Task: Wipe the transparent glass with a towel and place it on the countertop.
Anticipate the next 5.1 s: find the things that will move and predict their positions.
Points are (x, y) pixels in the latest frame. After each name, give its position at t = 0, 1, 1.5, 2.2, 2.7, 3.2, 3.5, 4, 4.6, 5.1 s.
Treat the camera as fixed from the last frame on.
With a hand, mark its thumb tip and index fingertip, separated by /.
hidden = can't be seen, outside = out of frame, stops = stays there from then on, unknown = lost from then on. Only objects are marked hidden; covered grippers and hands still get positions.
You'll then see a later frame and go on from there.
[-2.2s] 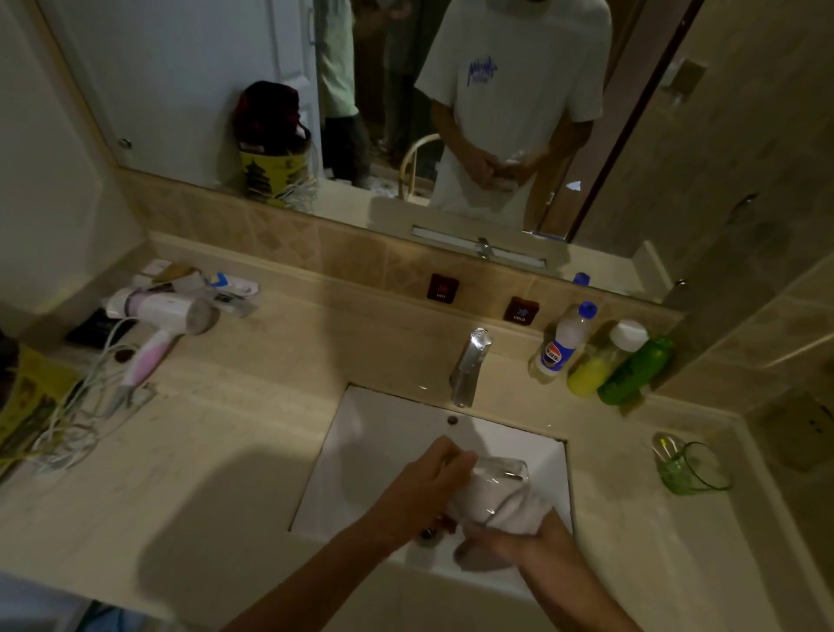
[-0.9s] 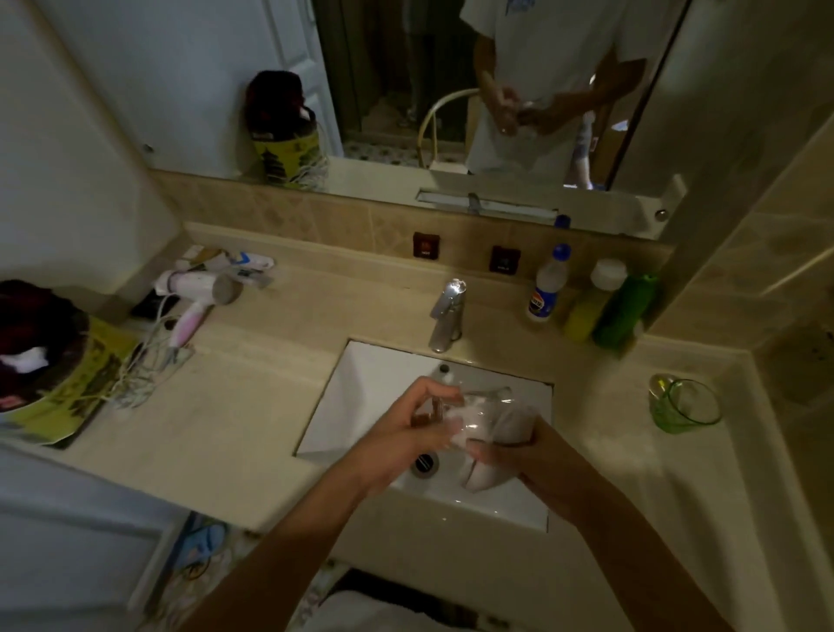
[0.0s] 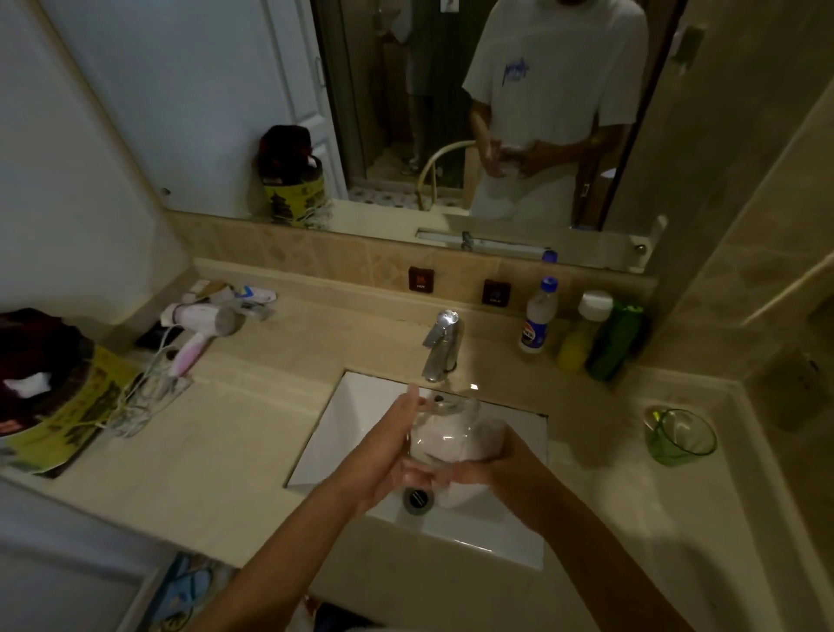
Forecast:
clear drinking glass: (446, 430) (461, 426) (444, 428) (455, 406) (455, 425) (430, 422) (420, 413) (435, 406) (446, 420) (418, 429)
small pale gray towel: (467, 452) (488, 444) (498, 400) (480, 381) (493, 381) (465, 401) (463, 391) (470, 445) (460, 480) (521, 500)
left hand: (420, 387)/(451, 421) (469, 393)/(468, 407) (454, 376)/(471, 394) (449, 355)/(457, 364) (445, 373)/(472, 397) (433, 377)/(455, 407) (439, 383)/(460, 382) (472, 424)/(456, 368) (475, 453)/(451, 386) (447, 450)/(419, 398)
right hand: (443, 474)/(431, 438) (466, 455)/(448, 425) (492, 402)/(481, 382) (465, 383)/(452, 394) (461, 393)/(483, 351) (421, 429)/(473, 355) (429, 399)/(467, 340) (507, 412)/(465, 396) (500, 436)/(456, 422) (546, 479)/(523, 473)

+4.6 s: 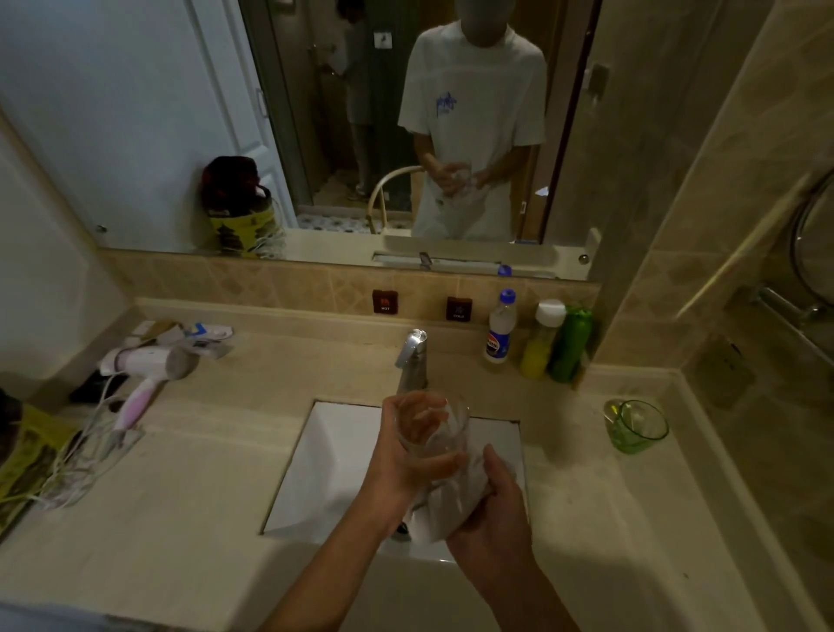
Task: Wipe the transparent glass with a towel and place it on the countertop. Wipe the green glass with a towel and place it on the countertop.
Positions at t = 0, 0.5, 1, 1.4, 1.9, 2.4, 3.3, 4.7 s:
clear drinking glass: (433, 437) (405, 450) (404, 499) (423, 492) (472, 454) (515, 456) (565, 403) (563, 412)
small pale gray towel: (451, 495) (509, 506) (588, 537) (593, 544) stops
left hand: (464, 466)/(434, 403) (436, 467)/(402, 419) (427, 506)/(402, 471) (436, 470)/(421, 456) (406, 429)/(443, 434) (420, 466)/(435, 489) (404, 531)/(395, 545) (406, 531)/(395, 547)
right hand: (486, 446)/(441, 438) (531, 481)/(508, 479) (556, 549)/(553, 498) (539, 489)/(523, 479) (446, 459)/(480, 418) (494, 466)/(524, 430) (552, 422)/(580, 398) (615, 426)/(665, 420)

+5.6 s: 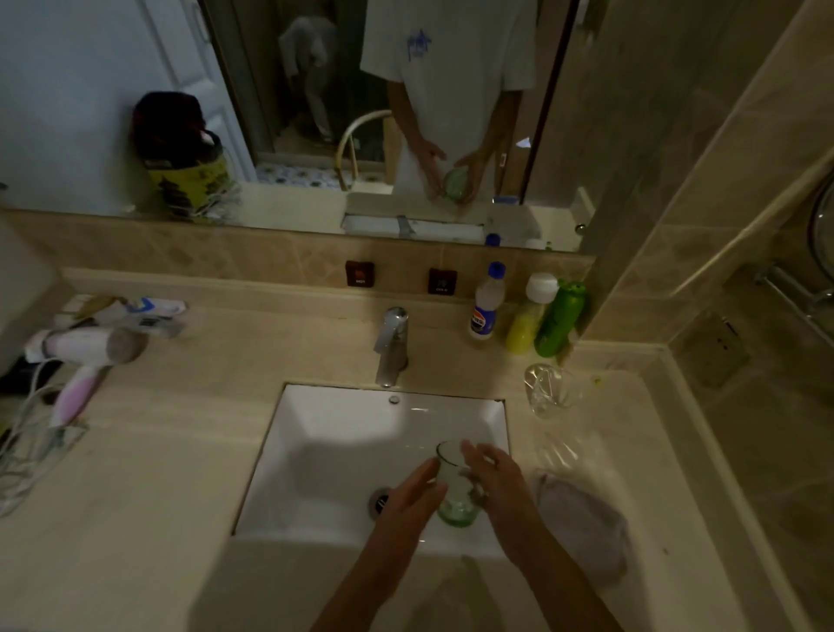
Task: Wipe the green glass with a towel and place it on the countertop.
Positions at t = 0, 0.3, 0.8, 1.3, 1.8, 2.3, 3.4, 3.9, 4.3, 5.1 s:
green drinking glass: (457, 485) (416, 485) (409, 498) (412, 499) (435, 488) (438, 489) (424, 475) (454, 482) (439, 472) (449, 470)
small pale gray towel: (582, 525) (582, 525) (577, 517) (571, 508) (441, 461) (449, 432) (444, 470) (469, 456) (467, 443) (480, 450)
left hand: (452, 487)/(449, 467) (436, 482)/(419, 458) (423, 492)/(416, 472) (425, 488)/(418, 477) (416, 446)/(453, 457) (426, 442)/(458, 454) (447, 428)/(431, 446) (457, 435)/(454, 431) (443, 422)/(456, 449) (428, 415)/(463, 449)
right hand: (458, 443)/(465, 447) (486, 457)/(448, 474) unknown

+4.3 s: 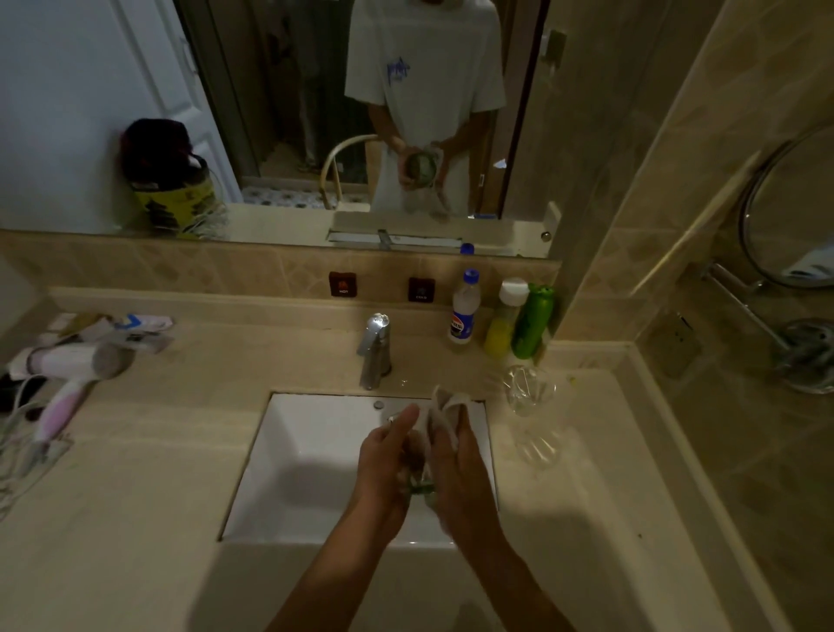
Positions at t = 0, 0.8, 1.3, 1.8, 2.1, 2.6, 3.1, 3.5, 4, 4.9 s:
green drinking glass: (417, 456) (426, 453) (403, 462) (401, 459) (425, 450) (407, 454) (405, 453) (415, 448) (431, 464) (419, 514)
small pale gray towel: (442, 427) (455, 435) (419, 452) (421, 440) (444, 425) (424, 439) (423, 430) (433, 412) (459, 433) (445, 533)
left hand: (419, 408)/(433, 436) (405, 403)/(439, 434) (407, 411)/(425, 426) (407, 403)/(417, 421) (393, 406)/(422, 425) (403, 412)/(429, 428) (405, 395)/(422, 415) (398, 404)/(433, 423) (444, 413)/(437, 433) (448, 455)/(450, 486)
right hand: (433, 424)/(426, 405) (450, 402)/(428, 408) (414, 430)/(409, 417) (412, 441)/(413, 415) (448, 393)/(430, 396) (426, 413)/(412, 402) (423, 430)/(416, 411) (432, 404)/(420, 401) (464, 401)/(440, 401) (433, 554)/(405, 507)

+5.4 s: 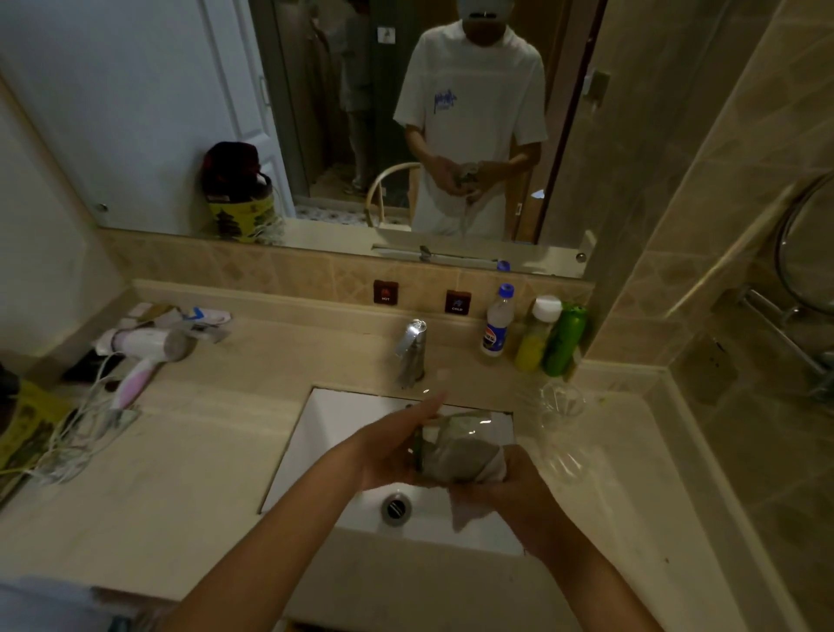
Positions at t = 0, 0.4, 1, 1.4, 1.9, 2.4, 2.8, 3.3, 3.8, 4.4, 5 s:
green drinking glass: (457, 448) (460, 449) (459, 450) (470, 446) (464, 449) (465, 458) (457, 445) (465, 457) (451, 475) (453, 468) (443, 425)
small pale gray towel: (472, 465) (474, 481) (471, 471) (480, 477) (475, 480) (480, 469) (471, 457) (486, 481) (465, 488) (483, 483) (492, 408)
left hand: (452, 397)/(454, 432) (458, 431)/(453, 431) (454, 407)/(463, 430) (463, 408)/(476, 413) (458, 417)/(468, 421) (463, 423)/(468, 438) (443, 397)/(467, 423) (468, 454)/(458, 437) (458, 436)/(457, 453) (468, 435)/(457, 432) (456, 383)/(445, 390)
right hand: (451, 487)/(446, 472) (462, 492)/(445, 467) (459, 496)/(438, 468) (458, 474)/(452, 460) (451, 480)/(442, 451) (462, 493)/(455, 476) (453, 477)/(450, 469) (464, 497)/(456, 483) (457, 518)/(447, 490) (467, 498)/(449, 477) (474, 411)/(467, 405)

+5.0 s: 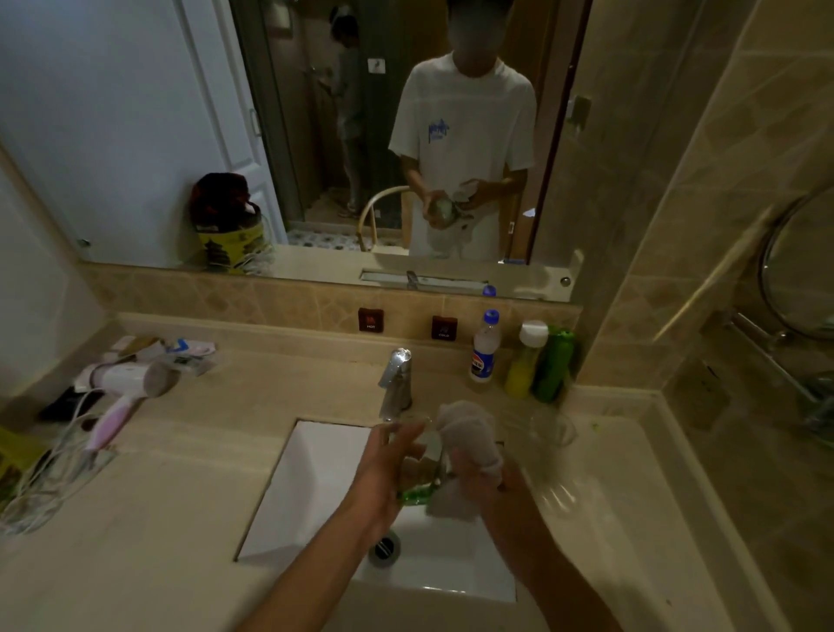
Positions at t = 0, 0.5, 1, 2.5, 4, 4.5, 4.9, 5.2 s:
green drinking glass: (420, 468) (436, 452) (440, 423) (430, 467) (478, 484) (484, 484) (549, 485) (596, 470)
small pale gray towel: (468, 450) (463, 449) (473, 478) (559, 520) (573, 554) stops
left hand: (430, 423)/(423, 428) (449, 408)/(444, 414) (469, 420)/(432, 389) (445, 462)/(426, 438) (413, 444)/(450, 462) (406, 490)/(423, 507) (408, 568)/(396, 589) (403, 576)/(392, 598)
right hand: (449, 453)/(442, 447) (466, 405)/(443, 415) (510, 440)/(454, 440) (547, 513)/(545, 510) (462, 474)/(478, 462) (455, 486)/(492, 469) (520, 489)/(562, 478) (579, 478)/(611, 459)

